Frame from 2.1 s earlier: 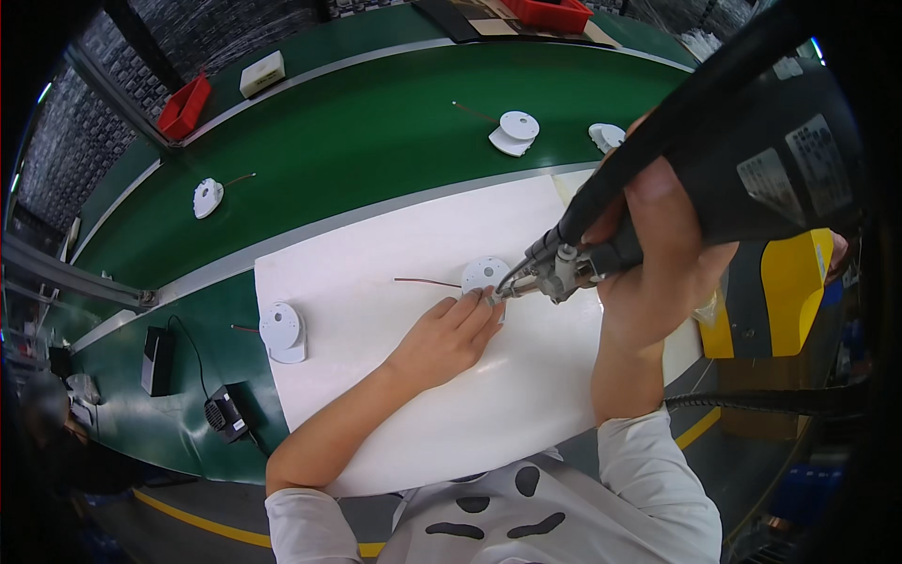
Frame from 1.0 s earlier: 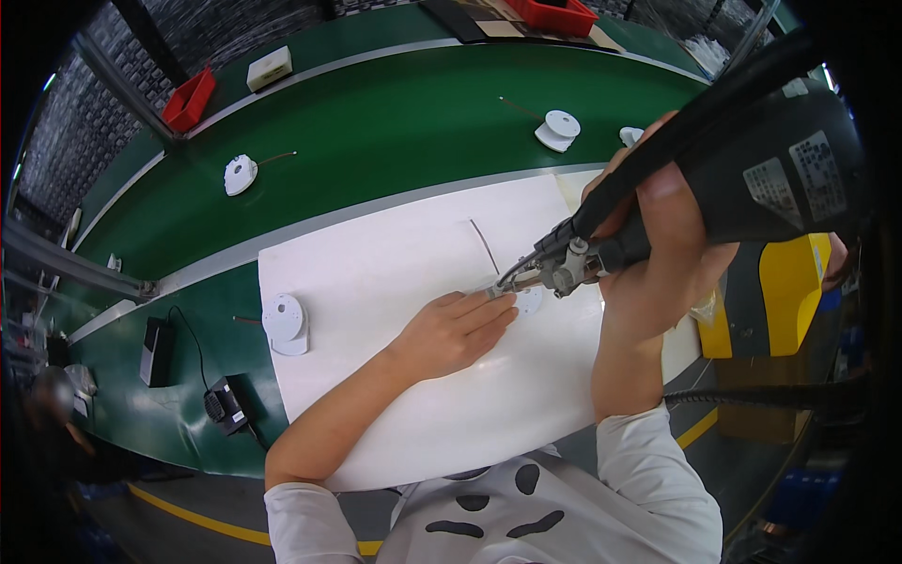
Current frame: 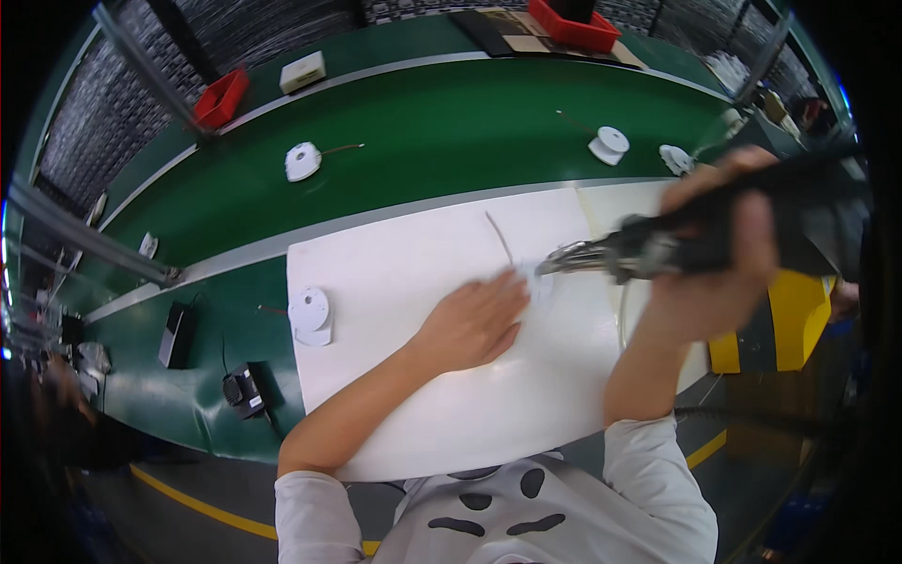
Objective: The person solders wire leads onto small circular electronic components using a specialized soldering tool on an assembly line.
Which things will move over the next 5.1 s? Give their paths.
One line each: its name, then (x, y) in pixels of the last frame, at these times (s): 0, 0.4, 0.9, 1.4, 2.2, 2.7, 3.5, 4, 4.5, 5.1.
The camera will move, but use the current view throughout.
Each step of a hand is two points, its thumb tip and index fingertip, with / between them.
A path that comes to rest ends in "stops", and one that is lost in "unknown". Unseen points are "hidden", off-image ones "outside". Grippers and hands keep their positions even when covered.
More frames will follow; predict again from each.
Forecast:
dark gray electric screwdriver: (726, 233) (730, 233) (720, 223) (694, 202) (707, 223) (679, 222) (662, 212) (733, 240) (724, 231) (697, 230)
white round component with wire: (531, 283) (511, 190) stops
white round component with wire: (311, 314) (312, 303) (472, 298) (509, 279) (528, 296) (525, 296) (520, 297) (378, 146) (366, 92) (366, 92)
white round component with wire: (303, 161) (303, 161) (303, 161) (303, 161) (303, 161) (303, 161) (303, 161) (303, 161) (474, 145) (477, 321)
left hand: (516, 325)/(526, 297) (353, 336)/(351, 301) (461, 332)/(467, 308) (509, 323)/(517, 300) (517, 338)/(528, 321) (514, 338)/(529, 321) (514, 339)/(527, 322) (437, 205)/(429, 169) (451, 151)/(445, 146) (428, 349)/(446, 325)
right hand: (753, 205)/(729, 152) (762, 196)/(737, 142) (711, 183)/(699, 144) (647, 180)/(644, 133) (699, 173)/(686, 130) (649, 186)/(637, 140) (611, 192)/(606, 147) (765, 210)/(746, 157) (739, 204)/(730, 153) (685, 194)/(676, 151)

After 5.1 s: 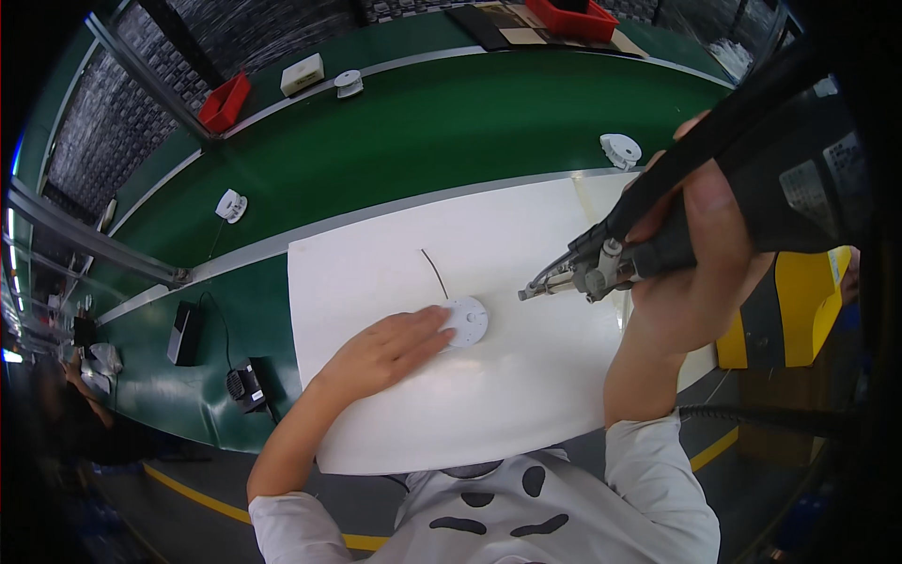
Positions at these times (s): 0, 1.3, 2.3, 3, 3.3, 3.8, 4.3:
dark gray electric screwdriver: (712, 214) (682, 205) (636, 193) (623, 188) (602, 178) (703, 206) (673, 213)
white round component with wire: (462, 321) (500, 285) (507, 290) (508, 290) (506, 290) (445, 147) (421, 101)
white round component with wire: (231, 206) (231, 206) (231, 206) (231, 206) (231, 206) (231, 206) (322, 190)
left hand: (425, 348)/(442, 323) (498, 329)/(506, 310) (495, 329)/(507, 309) (491, 324)/(504, 306) (487, 326)/(502, 308) (424, 234)/(386, 191) (346, 182)/(341, 179)
right hand: (695, 169)/(681, 120) (659, 181)/(657, 142) (605, 155)/(589, 117) (572, 161)/(577, 121) (565, 177)/(574, 121) (726, 175)/(713, 126) (699, 189)/(687, 127)

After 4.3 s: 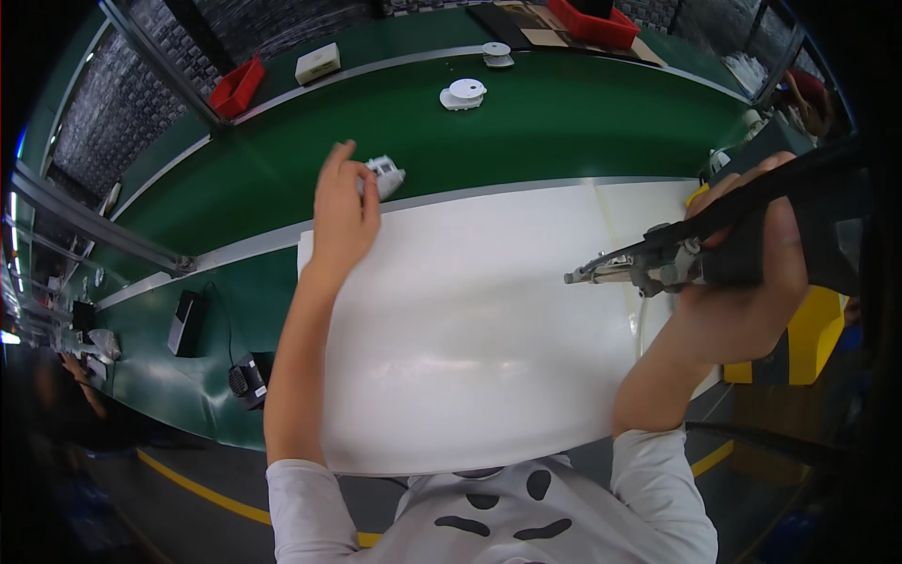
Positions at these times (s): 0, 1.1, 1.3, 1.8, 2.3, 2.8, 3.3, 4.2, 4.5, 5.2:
dark gray electric screwdriver: (747, 247) (729, 210) (729, 208) (738, 200) (735, 209) (730, 216) (706, 193) (761, 229) (768, 228) (773, 219)
white round component with wire: (381, 176) (528, 275) (531, 274) (546, 274) (575, 289) (569, 293) (565, 292) (381, 89) stops
left hand: (374, 174)/(369, 170) (526, 326)/(531, 302) (527, 325)/(532, 303) (528, 325)/(539, 302) (528, 336)/(555, 319) (533, 339)/(557, 320) (527, 336)/(554, 318) (493, 266)/(478, 223) (497, 250)/(479, 224) (436, 199)/(444, 229)
right hand: (779, 228)/(763, 159) (697, 179)/(687, 126) (691, 182)/(685, 123) (720, 173)/(692, 135) (692, 170)/(701, 122) (690, 179)/(691, 125) (655, 185)/(671, 134) (775, 195)/(769, 149) (766, 185)/(763, 142) (766, 178)/(793, 155)

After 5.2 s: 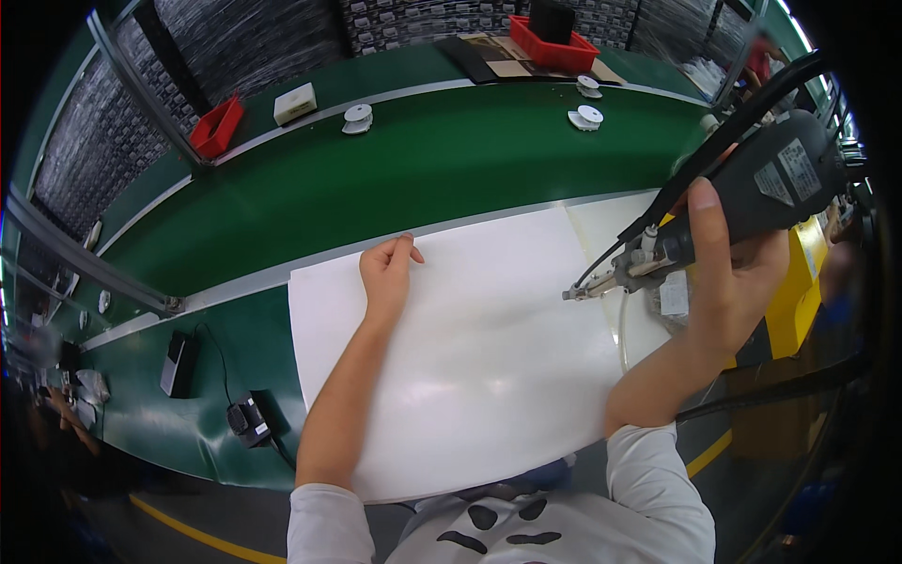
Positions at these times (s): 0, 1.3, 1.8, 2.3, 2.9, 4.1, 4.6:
dark gray electric screwdriver: (716, 214) (672, 184) stops
left hand: (411, 235)/(420, 262) (418, 242)/(423, 266) (433, 241)/(422, 272) (451, 256)/(428, 286) (443, 250)/(431, 283) (455, 255)/(437, 283) (463, 260)/(449, 272)
right hand: (707, 181)/(734, 154) (426, 335)/(451, 327) (420, 334)/(430, 335) (424, 340)/(438, 343) stops

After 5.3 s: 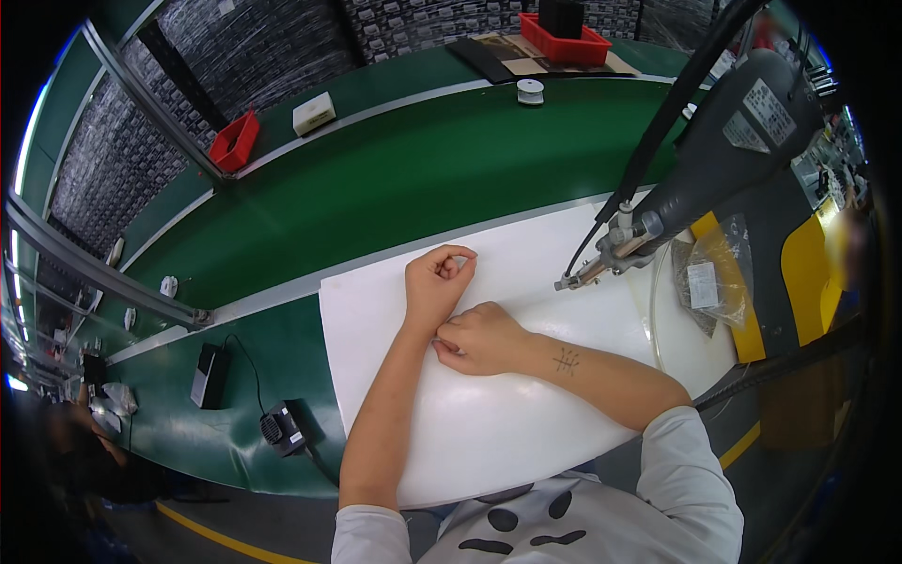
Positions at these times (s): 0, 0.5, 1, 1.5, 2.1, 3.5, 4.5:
left hand: (472, 264)/(473, 258) (469, 262)/(472, 257) (465, 261)/(465, 256) (458, 264)/(459, 260) (448, 260)/(451, 256) (464, 262)/(459, 254) (466, 264)/(465, 257)

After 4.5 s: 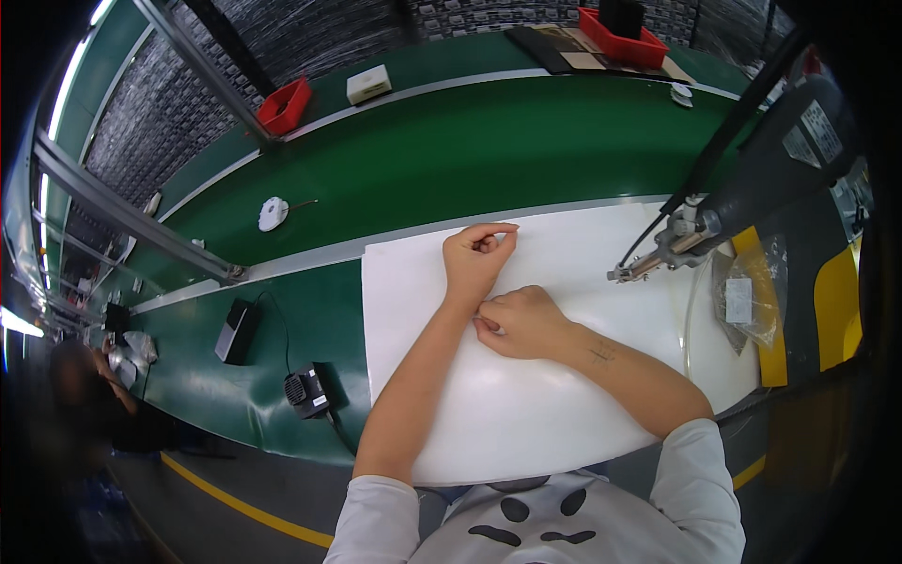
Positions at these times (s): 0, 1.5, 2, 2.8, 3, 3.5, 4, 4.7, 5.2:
dark gray electric screwdriver: (761, 180) (761, 180) (756, 167) (748, 190) (744, 186) (733, 179) (784, 222) (746, 194) (744, 189)
white round component with wire: (273, 214) (511, 278) (584, 324) (593, 277) (587, 273) (581, 269) (620, 311) (623, 312) (614, 308)
left hand: (514, 235)/(514, 228) (467, 272)/(473, 281) (550, 332)/(557, 301) (576, 331)/(586, 302) (577, 328)/(586, 302) (577, 328)/(586, 302) (576, 345)/(588, 327) (573, 352)/(591, 336) (573, 352)/(592, 335)
right hand: (487, 325)/(501, 326) (569, 452)/(565, 439) (734, 128)/(730, 104) (705, 159)/(698, 131) (703, 157)/(693, 124) (692, 153)/(685, 120) (756, 165)/(762, 153) (706, 167)/(699, 139) (705, 166)/(694, 133)

